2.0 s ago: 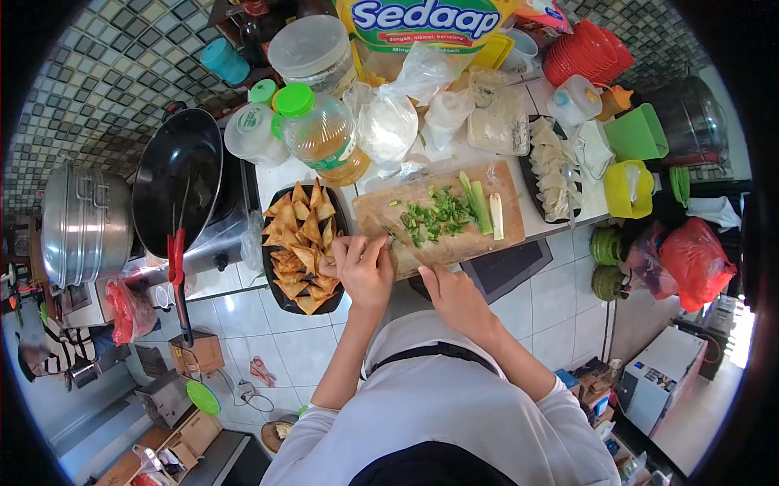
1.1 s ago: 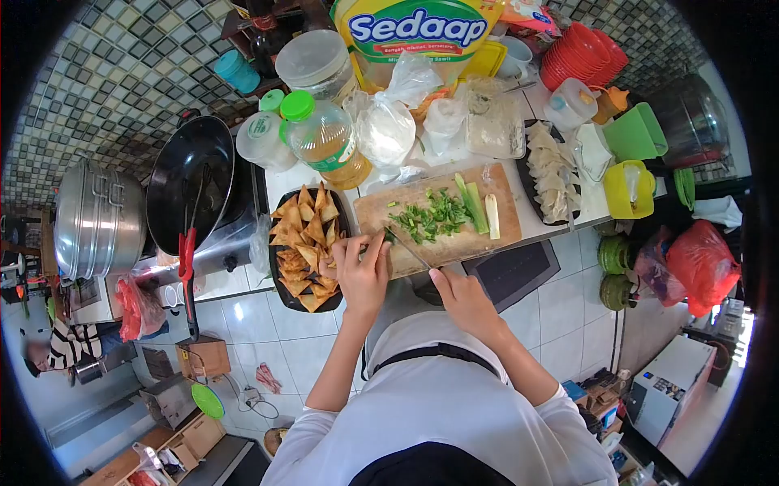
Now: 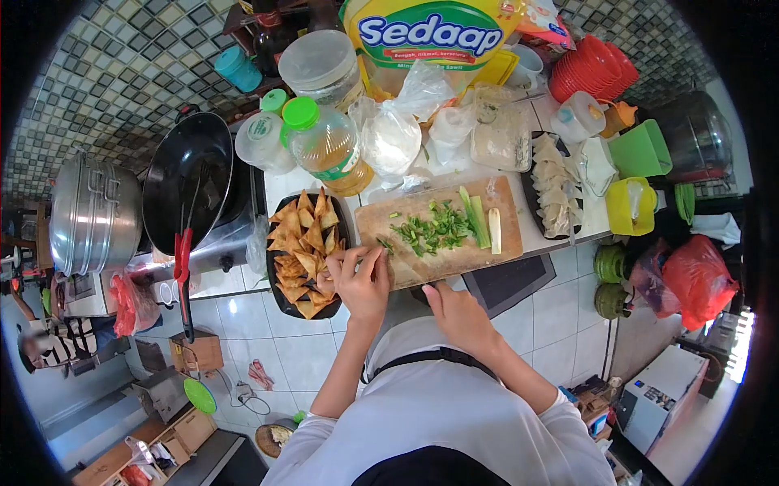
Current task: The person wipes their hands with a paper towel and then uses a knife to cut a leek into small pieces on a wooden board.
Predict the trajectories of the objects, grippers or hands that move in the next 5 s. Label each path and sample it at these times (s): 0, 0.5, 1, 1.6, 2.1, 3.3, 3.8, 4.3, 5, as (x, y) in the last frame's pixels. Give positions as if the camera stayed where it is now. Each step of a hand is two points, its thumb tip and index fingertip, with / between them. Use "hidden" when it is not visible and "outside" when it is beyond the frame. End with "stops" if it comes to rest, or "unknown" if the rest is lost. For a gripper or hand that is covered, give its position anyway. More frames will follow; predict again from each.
right hand: (428, 289)/(438, 300) (448, 287)/(451, 295) (443, 292)/(446, 302) (432, 287)/(444, 297) (447, 287)/(452, 296) (439, 292)/(450, 300) (441, 290)/(447, 301) (434, 288)/(443, 298) (432, 289)/(440, 295)

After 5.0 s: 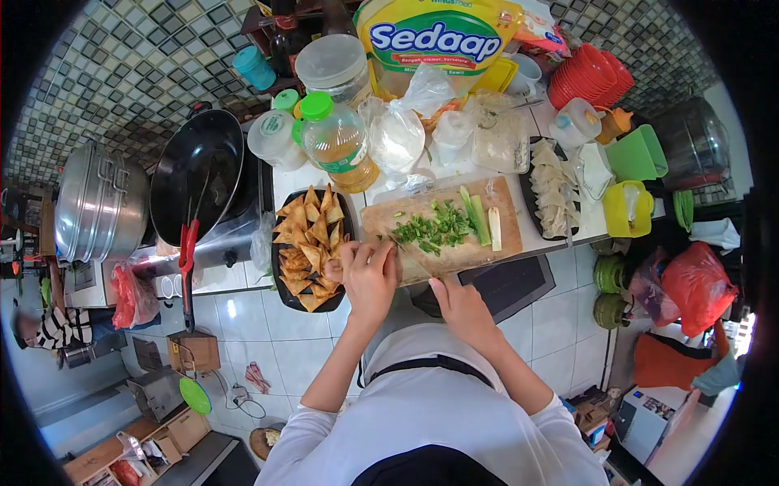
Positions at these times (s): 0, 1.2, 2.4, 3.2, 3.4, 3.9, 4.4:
kitchen knife: (425, 269) (422, 272) (422, 276) (481, 263) (430, 281) (459, 265) (484, 266)
pile of chopped leek: (435, 228) (435, 228) (435, 228) (441, 229) (440, 227) (459, 224) (489, 226)
left hand: (387, 253)/(388, 247) (392, 249)/(389, 246) (382, 251)/(380, 247) (411, 233)/(413, 222) (373, 223)/(374, 213) (407, 229)/(410, 215) (462, 255)/(468, 236)
right hand: (433, 282)/(441, 289) (433, 286)/(442, 297) (436, 291)/(446, 302) (489, 285)/(488, 296) (441, 288)/(448, 293) (473, 283)/(468, 306) (490, 289)/(500, 283)

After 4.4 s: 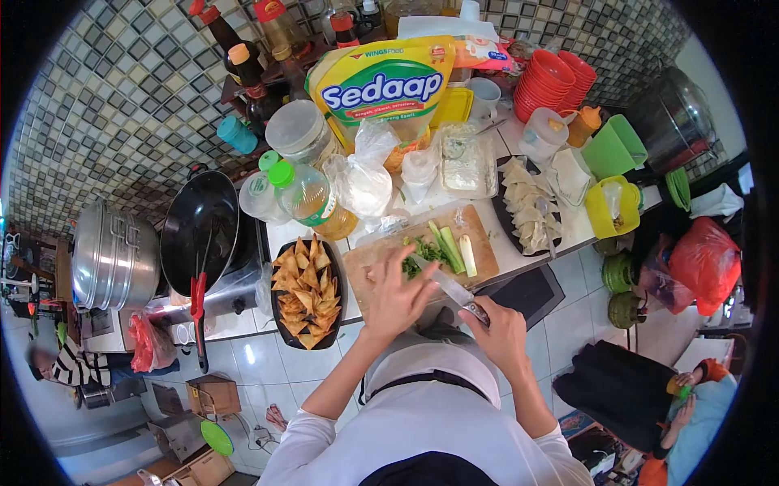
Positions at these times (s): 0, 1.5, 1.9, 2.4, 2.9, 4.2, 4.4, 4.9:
kitchen knife: (456, 293) (482, 274) (486, 272) (401, 294) (433, 297) (426, 294) stops
long green leek piece: (441, 243) (448, 248) (436, 235) (359, 279) (389, 269) stops
left hand: (432, 285)/(436, 267) (453, 266)/(454, 260) (433, 239)/(435, 229) (357, 276)/(352, 271) (387, 275)/(381, 270) (387, 281)/(387, 273) (388, 278)/(389, 270) (390, 270)/(388, 264)
right hand: (463, 313)/(474, 306) (492, 299)/(496, 299) (495, 295)/(496, 299) (408, 308)/(414, 317) (447, 313)/(450, 327) (437, 311)/(444, 315) stops

